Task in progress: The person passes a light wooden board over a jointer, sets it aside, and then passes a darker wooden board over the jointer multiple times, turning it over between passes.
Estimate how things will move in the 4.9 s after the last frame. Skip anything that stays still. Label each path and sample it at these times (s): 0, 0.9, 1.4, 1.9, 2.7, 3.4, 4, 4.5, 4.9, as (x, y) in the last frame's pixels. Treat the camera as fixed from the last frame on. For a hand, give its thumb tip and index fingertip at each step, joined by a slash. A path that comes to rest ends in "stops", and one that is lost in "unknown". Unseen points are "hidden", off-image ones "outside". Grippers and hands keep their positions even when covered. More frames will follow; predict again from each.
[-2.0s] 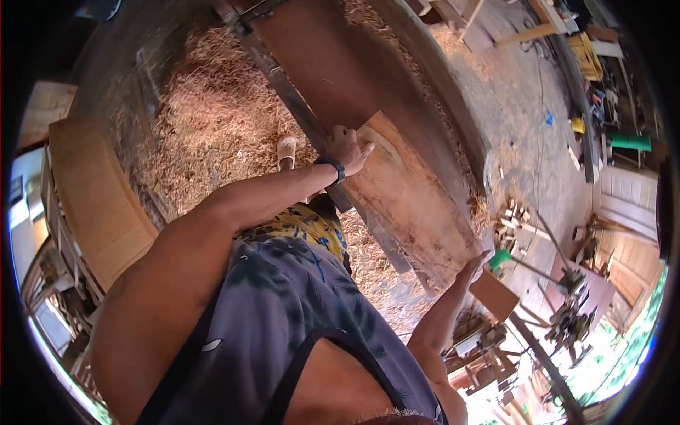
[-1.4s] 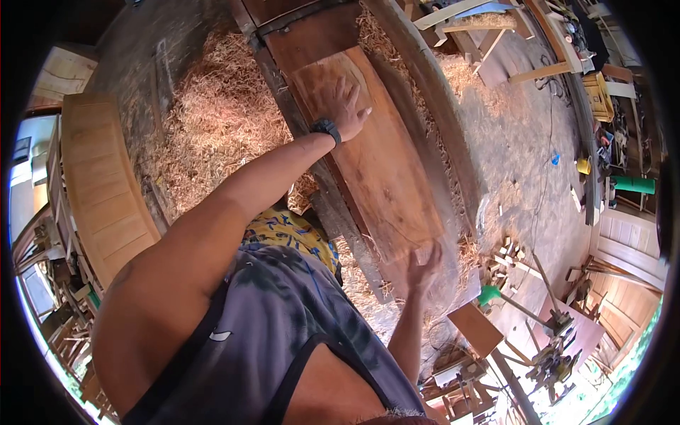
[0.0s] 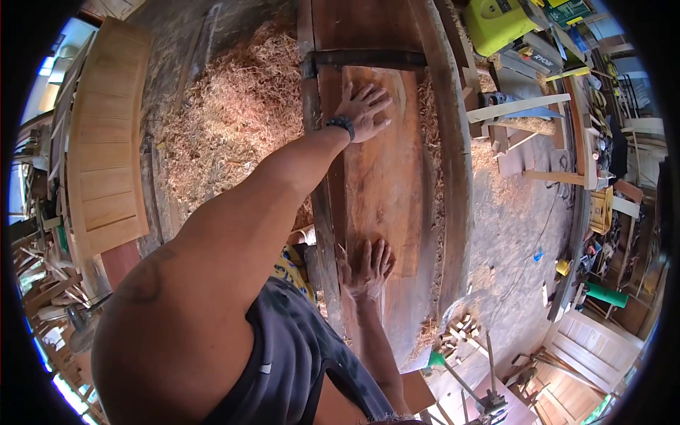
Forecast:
thick reddish-brown wooden board: (382, 170) (383, 145) (388, 138) (391, 138) (394, 127) (385, 122) (384, 116) (383, 112) (380, 108)
right hand: (345, 259)/(370, 240) (347, 233)/(373, 214) (349, 226)/(376, 209) (350, 221)/(378, 204) (349, 214)/(378, 197) (351, 207)/(376, 191) unknown

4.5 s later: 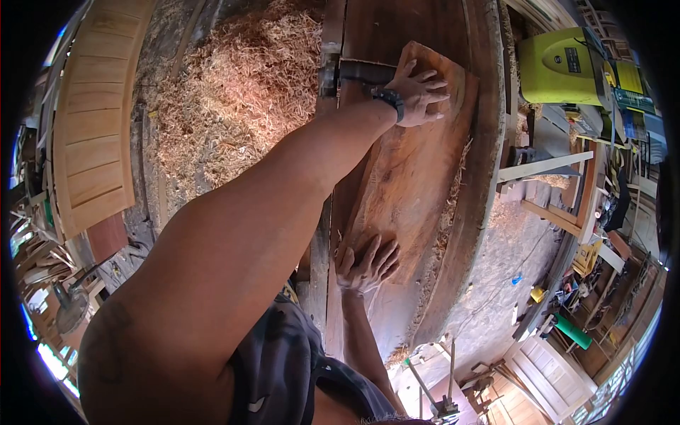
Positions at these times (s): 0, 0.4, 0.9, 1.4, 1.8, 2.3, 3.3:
thick reddish-brown wooden board: (409, 163) (407, 157) (417, 160) (420, 160) (419, 151) (422, 135) (423, 98)
left hand: (439, 115)/(446, 94) (440, 109)/(447, 87) (436, 104)/(445, 84) (437, 96)/(445, 77) (437, 89)/(445, 70) (437, 76)/(445, 59) (438, 43)/(444, 29)
right hand: (352, 249)/(382, 235) (350, 243)/(381, 230) (363, 241)/(396, 231) (366, 236)/(396, 225) (364, 228)/(395, 217) (366, 215)/(397, 204) (375, 174)/(404, 164)

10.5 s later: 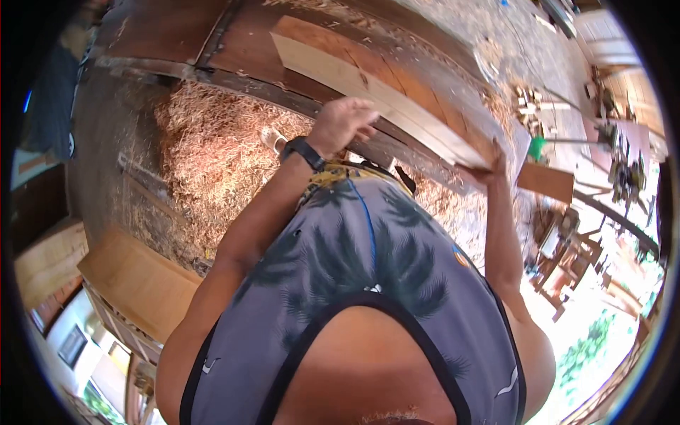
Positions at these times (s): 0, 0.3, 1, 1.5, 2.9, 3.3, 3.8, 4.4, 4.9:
thick reddish-brown wooden board: (398, 98) (399, 86) (398, 84) (407, 93) (446, 127) (447, 122) (441, 112) (410, 135) (360, 142)
left hand: (373, 112)/(374, 109) (347, 136)/(347, 134) (344, 138)/(343, 137) (432, 104)/(456, 71) (418, 104)/(434, 74) (413, 96)/(436, 70) (416, 95)/(430, 62) (382, 152)/(410, 128) (365, 177)/(388, 164)
right hand: (495, 139)/(470, 137) (502, 126)/(472, 136) (501, 122)/(472, 137) (497, 131)/(474, 136) (468, 155)/(464, 154) (471, 153)/(468, 153) (464, 141)/(464, 143) (479, 171)/(457, 163) (438, 193)/(442, 183)

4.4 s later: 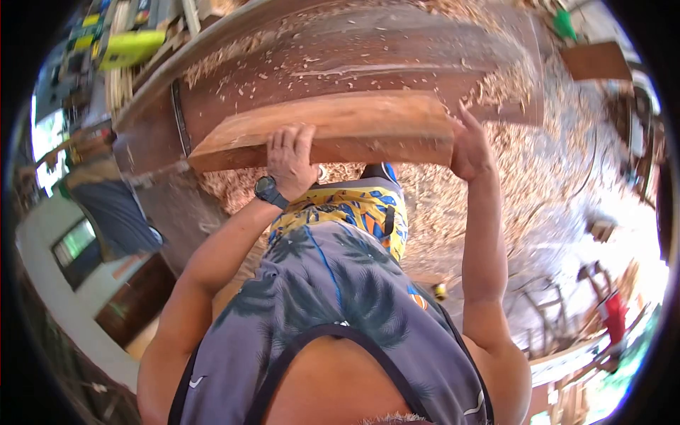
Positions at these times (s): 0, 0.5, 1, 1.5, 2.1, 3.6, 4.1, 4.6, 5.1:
thick reddish-brown wooden board: (324, 127) (315, 150) (282, 128) (252, 117) (229, 107) (210, 100) (208, 101) (206, 102) (203, 105)
left hand: (314, 161)/(311, 125) (333, 183)/(344, 160) (283, 160)/(288, 134) (244, 115)/(225, 117) (216, 102)/(199, 109) (199, 95)/(186, 102) (198, 95)/(185, 101) (195, 96)/(183, 102) (193, 99)/(180, 105)
right hand: (457, 104)/(428, 109) (430, 157)/(436, 139) (399, 143)/(403, 117) (331, 144)/(312, 114) (293, 125)/(278, 98) (270, 114)/(257, 88) (267, 116)/(253, 88) (262, 116)/(249, 90) (256, 120)/(244, 94)

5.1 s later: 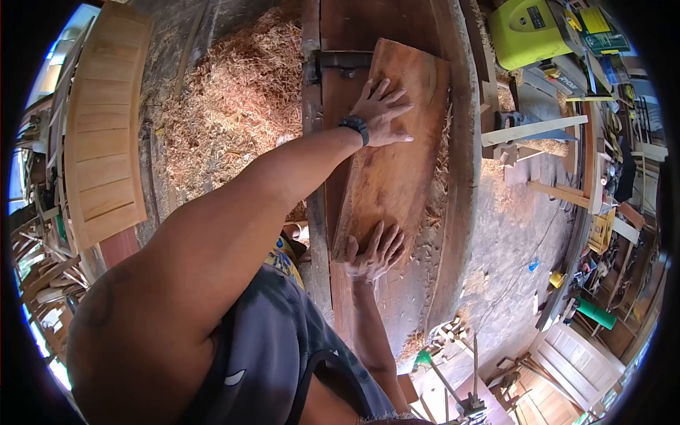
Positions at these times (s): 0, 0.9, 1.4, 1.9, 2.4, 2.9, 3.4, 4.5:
thick reddish-brown wooden board: (393, 154) (388, 140) (388, 126) (388, 115) (388, 101) (388, 86) (384, 71) (379, 49)
left hand: (409, 139)/(409, 103) (403, 110)/(407, 91) (398, 93)/(406, 83) (397, 80)/(404, 72) (397, 69)/(404, 60) (396, 55)/(404, 48) (395, 41)/(402, 35) (393, 10)/(398, 7)
right hand: (352, 236)/(384, 222) (351, 222)/(381, 208) (353, 210)/(381, 198) (353, 197)/(381, 185) (355, 185)/(382, 173) (357, 167)/(384, 154) (359, 147)/(385, 133) (360, 102)/(390, 90)

